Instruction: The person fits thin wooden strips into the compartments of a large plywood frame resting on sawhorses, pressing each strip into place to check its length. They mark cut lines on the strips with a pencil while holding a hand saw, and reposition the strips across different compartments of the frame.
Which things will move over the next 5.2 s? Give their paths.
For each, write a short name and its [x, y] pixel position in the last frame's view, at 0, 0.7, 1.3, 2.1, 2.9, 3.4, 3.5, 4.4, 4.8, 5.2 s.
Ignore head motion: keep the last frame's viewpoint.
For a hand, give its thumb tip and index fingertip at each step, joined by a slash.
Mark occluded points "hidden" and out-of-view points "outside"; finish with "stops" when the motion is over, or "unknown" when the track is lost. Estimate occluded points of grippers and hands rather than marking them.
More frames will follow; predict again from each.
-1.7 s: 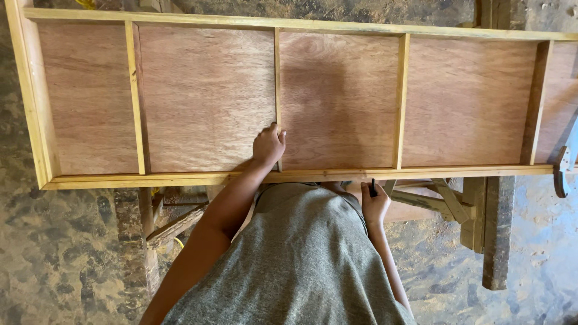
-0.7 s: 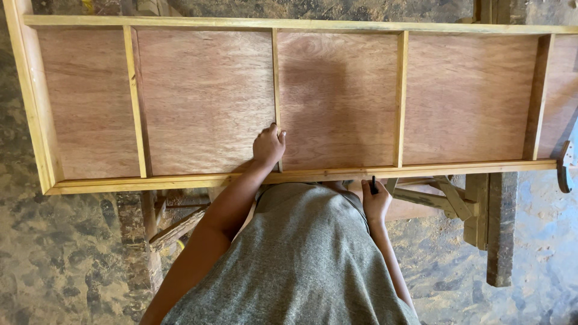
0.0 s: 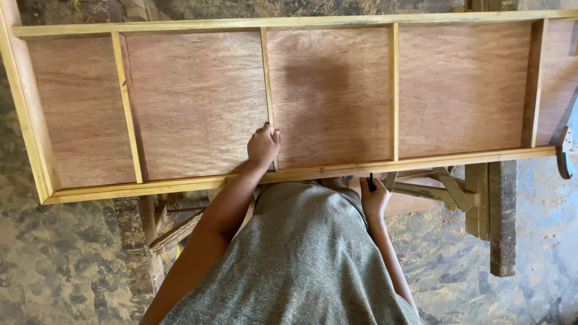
black pencil: [371, 182] [369, 182] [361, 178] [363, 184] [371, 179] [396, 137] [391, 138] [363, 135] [360, 145] [360, 141]
wooden divider strip: [268, 97] [265, 100] [224, 100] [260, 98] [259, 100] [259, 93] [261, 93] [261, 100] stops
wooden divider strip: [395, 92] [395, 92] [395, 92] [395, 92] [395, 92] [397, 88] [395, 86] [366, 88] [365, 89] [362, 92]
left hand: [278, 130]/[271, 130] [271, 131]/[267, 127] [235, 134]/[228, 131] [267, 132]/[260, 131] [271, 132]/[262, 129] [274, 134]/[259, 130] [293, 134]/[278, 130] [382, 117]/[362, 110] [378, 120]/[369, 110] [376, 119]/[362, 111]
right hand: [362, 178]/[365, 182] [360, 179]/[362, 182] [351, 176]/[356, 179] [353, 179]/[357, 183] [365, 173]/[368, 178] [391, 136]/[400, 133] [390, 140]/[396, 132] [359, 141]/[367, 129] [356, 144]/[363, 135] [352, 140]/[361, 133]

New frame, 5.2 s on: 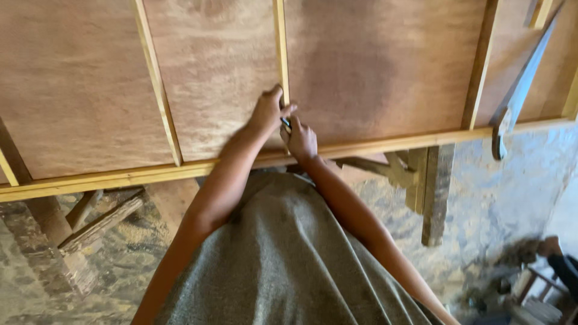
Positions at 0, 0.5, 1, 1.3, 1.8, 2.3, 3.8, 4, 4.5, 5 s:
black pencil: [286, 124] [322, 129] [461, 116] [474, 94] [415, 100] [416, 101] [480, 144] [486, 140] [497, 101] [510, 56]
hand saw: [522, 90] [522, 90] [522, 90] [522, 90] [522, 90] [522, 90] [522, 90] [522, 90] [490, 87] [364, 72]
wooden divider strip: [283, 68] [283, 69] [269, 69] [268, 70] [278, 60] [276, 67] [277, 62] stops
wooden divider strip: [481, 63] [481, 63] [481, 63] [481, 57] [431, 54] [427, 57] [435, 59] stops
left hand: [301, 100]/[286, 91] [300, 101]/[290, 99] [283, 105]/[271, 104] [285, 105]/[260, 100] [290, 119]/[269, 119] [283, 125]/[265, 123] [372, 110]/[369, 91] [382, 107]/[380, 89] [401, 106]/[388, 91] [359, 92]/[354, 90]
right hand: [277, 123]/[288, 114] [307, 130]/[317, 124] [445, 113]/[464, 109] [467, 95]/[478, 90] [412, 101]/[422, 97] [412, 105]/[420, 99] [467, 143]/[489, 138] [477, 147]/[493, 140] [437, 151]/[446, 148] [376, 131]/[388, 109]

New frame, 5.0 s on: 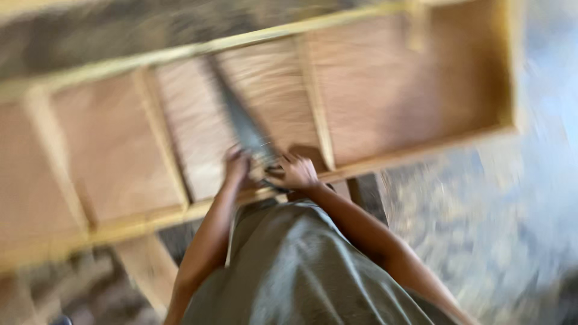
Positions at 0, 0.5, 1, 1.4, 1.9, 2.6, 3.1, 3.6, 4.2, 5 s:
black pencil: [404, 82] [398, 34] [398, 178] [410, 163] [425, 162] [466, 177] [455, 168] [468, 181] [463, 176] [464, 175]
hand saw: [244, 126] [219, 129] stops
long thin wooden strip: [416, 23] [443, 3] [437, 79] [465, 76] [492, 68] [553, 80] [543, 68] [458, 92] [441, 104] [439, 104]
left hand: [251, 144]/[248, 142] [237, 151]/[222, 137] [371, 114]/[383, 89] [419, 83]/[403, 74] [421, 82]/[411, 75] [420, 79]/[413, 74] [422, 79]/[414, 71] [416, 78]/[409, 70] stops
right hand: [271, 178]/[279, 155] [394, 42]/[420, 23] [392, 172]/[393, 165] [404, 162]/[414, 150] [419, 159]/[429, 147] [467, 168]/[453, 163] [457, 153]/[450, 153] [453, 166]/[454, 163] [445, 163]/[444, 162] [446, 162]/[445, 161]

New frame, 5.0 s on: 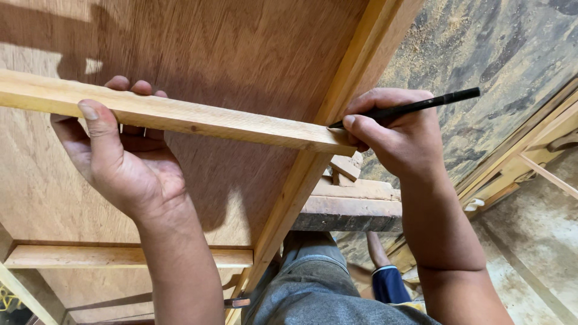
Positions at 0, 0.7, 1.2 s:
black pencil: [405, 108] [263, 223] hidden
long thin wooden strip: [181, 116] [134, 139] outside
left hand: [85, 104]/[69, 89] [96, 134]/[66, 97] outside
right hand: [348, 117]/[345, 117] [260, 249]/[257, 242] [247, 255]/[253, 256]

